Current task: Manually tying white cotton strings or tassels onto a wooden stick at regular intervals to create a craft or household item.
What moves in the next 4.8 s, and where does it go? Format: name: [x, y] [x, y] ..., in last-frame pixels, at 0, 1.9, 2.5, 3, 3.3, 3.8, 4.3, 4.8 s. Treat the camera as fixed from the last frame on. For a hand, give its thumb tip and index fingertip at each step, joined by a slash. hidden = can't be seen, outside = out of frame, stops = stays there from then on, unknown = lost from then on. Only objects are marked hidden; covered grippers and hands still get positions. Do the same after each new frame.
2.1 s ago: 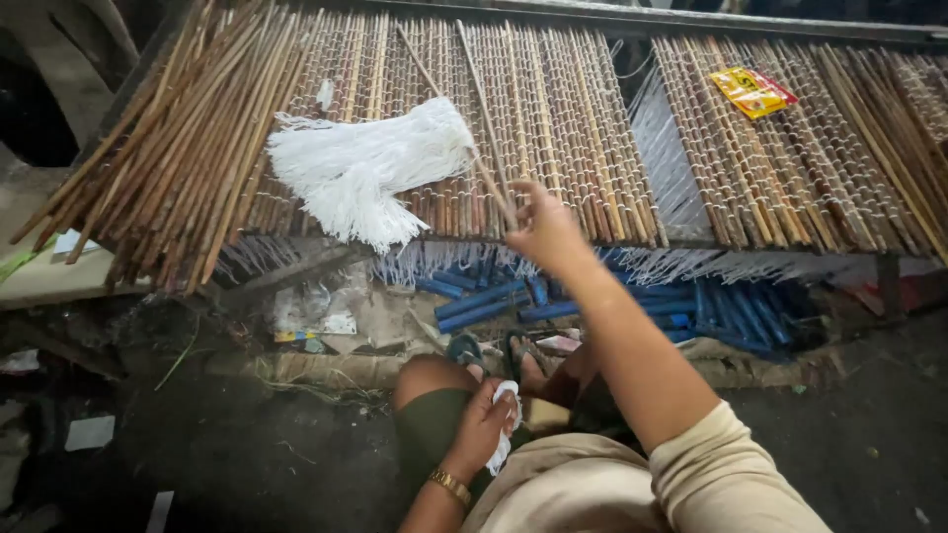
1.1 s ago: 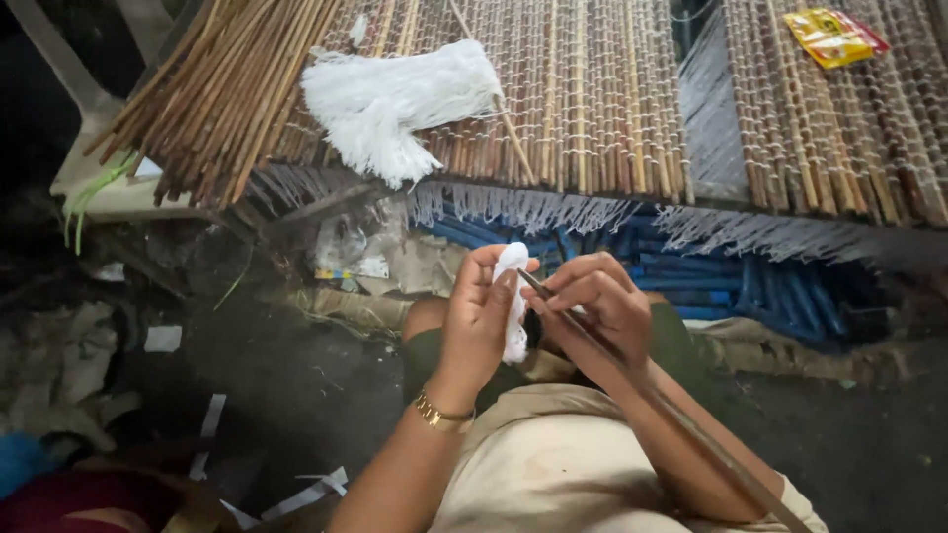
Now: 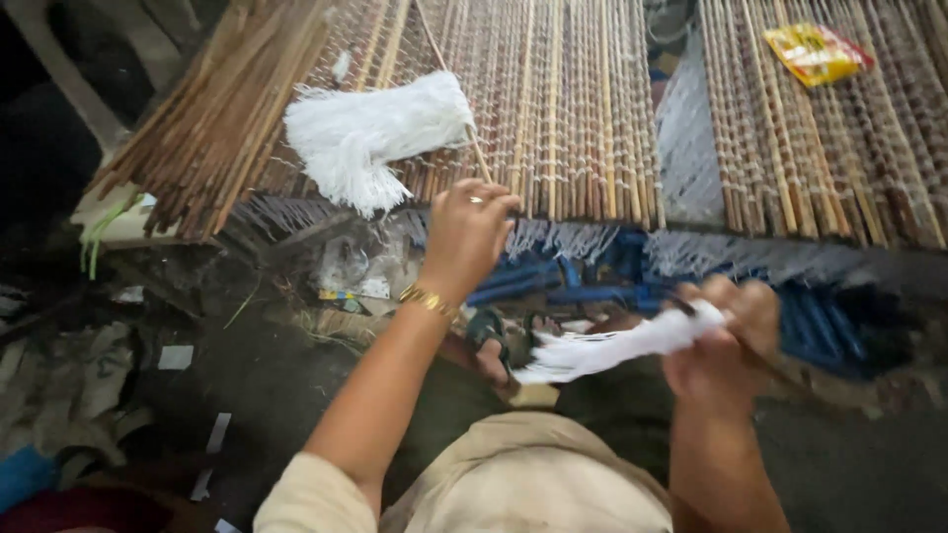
long wooden stick: [785, 378] [557, 295] [575, 330] [519, 314] [492, 312] [475, 323] [482, 324] [486, 324]
small bundle of white strings: [630, 343] [565, 347] [591, 378] [603, 368] [599, 363] [596, 398] [606, 399] [596, 393]
left hand: [508, 224]/[514, 204] [423, 285]/[447, 283] [499, 315]/[518, 293] [590, 362]/[608, 346] [568, 345]/[584, 344] [532, 356]/[561, 361] [601, 379]/[607, 384] [588, 376]/[579, 381]
right hand: [701, 324]/[727, 343] [775, 380]/[767, 374] [666, 358]/[653, 335] [650, 361]/[627, 335] [642, 353]/[624, 341] [643, 390]/[634, 362] [647, 395]/[633, 368] [630, 385]/[626, 375]

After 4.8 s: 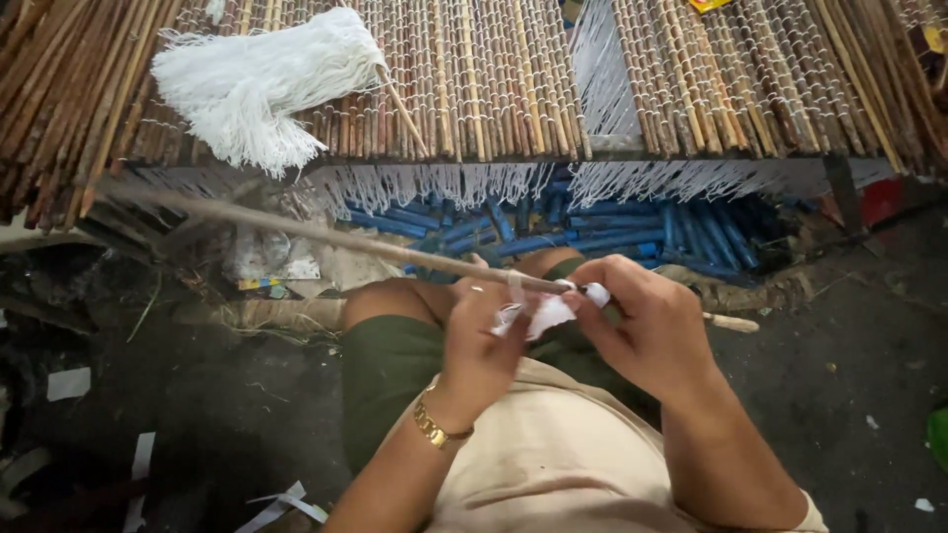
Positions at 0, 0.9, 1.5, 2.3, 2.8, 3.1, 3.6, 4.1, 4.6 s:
left hand: [539, 295]/[532, 302] [515, 285]/[528, 284] [527, 298]/[524, 301] [530, 297]/[522, 302] [522, 297]/[523, 303] [527, 295]/[515, 309] stops
right hand: [579, 297]/[575, 288] [566, 289]/[566, 278] [561, 286]/[569, 287] [567, 287]/[572, 293] [561, 286]/[579, 292] [562, 289]/[570, 294] [579, 272]/[568, 280] [564, 284]/[559, 275] [578, 273]/[564, 283]

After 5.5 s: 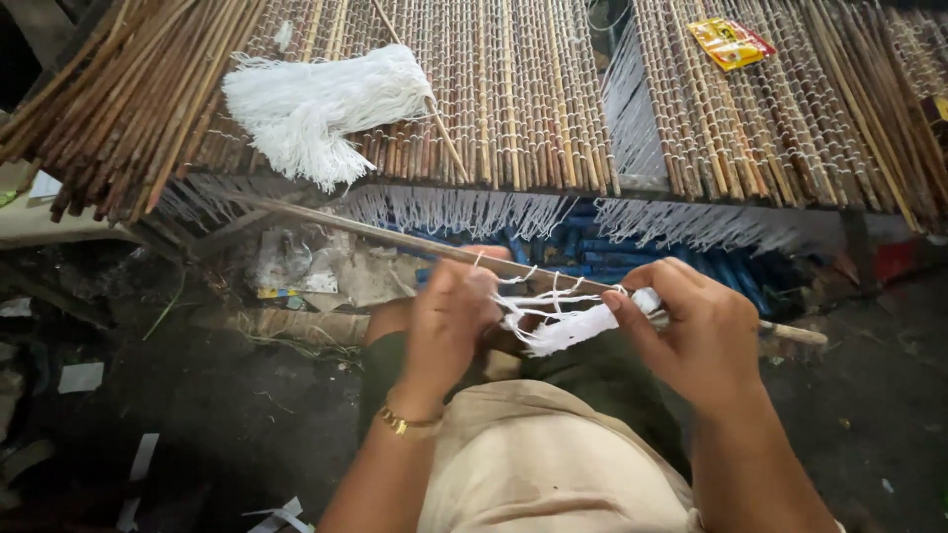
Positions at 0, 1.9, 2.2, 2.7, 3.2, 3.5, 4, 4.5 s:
long wooden stick: [511, 268] [614, 176] [553, 268] [441, 264] [440, 249] [436, 250] [432, 247] [417, 244]
small bundle of white strings: [581, 324] [691, 306] [603, 320] [578, 329] stops
left hand: [482, 275]/[500, 267] [445, 287]/[499, 299] [559, 274]/[587, 267] [564, 315]/[578, 319] [553, 301]/[552, 311] [579, 314]/[565, 313] [557, 299]/[557, 312] [564, 305]/[573, 309]
right hand: [618, 296]/[625, 296] [741, 230]/[762, 230] [638, 296]/[646, 286] [607, 304]/[608, 298] [606, 304]/[607, 296] [602, 305]/[605, 299] [609, 306]/[602, 297] [600, 313]/[602, 293]

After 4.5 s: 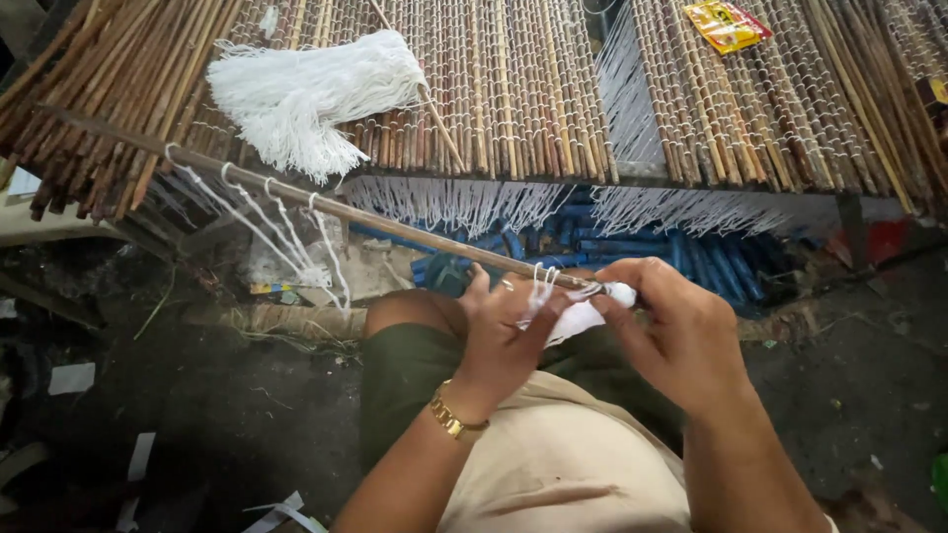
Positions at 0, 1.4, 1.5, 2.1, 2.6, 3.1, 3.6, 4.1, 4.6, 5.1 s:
long wooden stick: [415, 235] [415, 216] [419, 226] [466, 230] [536, 151] [463, 250] [385, 224] [368, 220] [374, 204] [371, 214]
small bundle of white strings: [579, 314] [571, 323] [567, 323] [566, 312] [650, 284] [572, 320] [580, 316] stops
left hand: [566, 295]/[575, 299] [478, 261]/[493, 294] [487, 256]/[494, 290] [357, 242]/[379, 228] [426, 297]/[449, 291] [518, 259]/[543, 252] [558, 292]/[541, 310] [589, 308]/[578, 293] [576, 284]/[582, 289] [561, 291]/[564, 307]
right hand: [603, 302]/[605, 282] [606, 291]/[610, 276] [603, 291]/[591, 276] [621, 276]/[620, 267] [714, 223]/[716, 213] [636, 289]/[614, 273] [614, 293]/[612, 291] [625, 281]/[601, 278] [628, 289]/[612, 294] [603, 291]/[614, 284]

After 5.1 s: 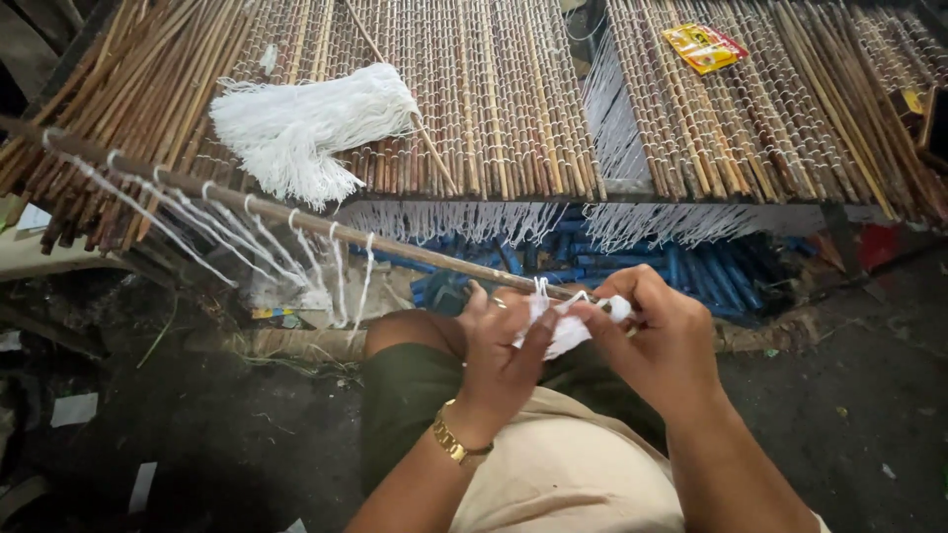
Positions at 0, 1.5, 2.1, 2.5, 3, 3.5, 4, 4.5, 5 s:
long wooden stick: [363, 238] [363, 230] [359, 238] [344, 213] [444, 206] [444, 204] [406, 227] [392, 219] [365, 219]
small bundle of white strings: [572, 326] [570, 329] [564, 330] [565, 320] [584, 305] [597, 305] [588, 323] [585, 323] [577, 325]
left hand: [548, 307]/[552, 323] [459, 275]/[478, 275] [476, 286]/[484, 292] [452, 270]/[466, 305] [430, 296]/[452, 306] [506, 289]/[510, 262] [513, 282]/[518, 281] [534, 284]/[529, 279] [509, 279]/[536, 299]
right hand: [589, 306]/[600, 299] [616, 292]/[602, 288] [606, 293]/[606, 294] [594, 288]/[594, 286] [643, 253]/[649, 244] [640, 259]/[646, 247] [618, 272]/[623, 265] [619, 275]/[628, 266] [606, 279]/[616, 274]

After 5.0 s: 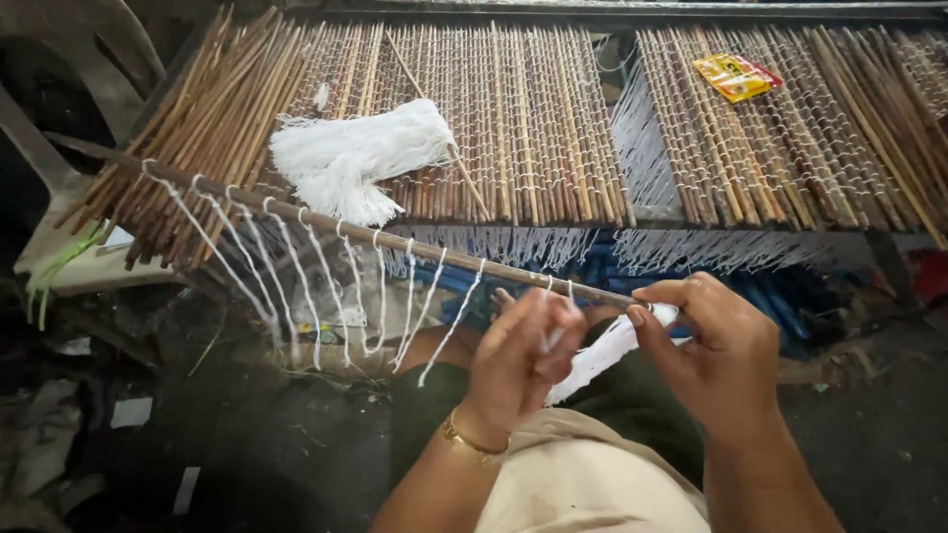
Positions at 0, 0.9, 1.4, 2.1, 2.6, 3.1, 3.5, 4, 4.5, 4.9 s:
long wooden stick: [407, 246] [407, 212] [406, 255] [391, 264] [368, 274] [322, 309] [367, 302] [372, 277] [393, 230] [678, 3]
small bundle of white strings: [604, 349] [627, 323] [610, 371] [620, 362] [592, 356] [591, 394] [631, 402] stops
left hand: [539, 304]/[565, 323] [577, 387]/[578, 400] [585, 326]/[600, 333] [604, 343]/[605, 345] [574, 322]/[587, 316] [418, 316]/[437, 309] [532, 340]/[547, 337] [550, 336]/[561, 340] [554, 322]/[570, 352] [512, 384]/[526, 388]
right hand: [633, 306]/[643, 301] [682, 274]/[654, 266] [663, 324]/[645, 311] [635, 329]/[626, 324] [611, 344]/[606, 331] [696, 404]/[692, 396] [633, 370]/[603, 345] [630, 350]/[602, 325] [655, 330]/[621, 299] [902, 103]/[885, 74]

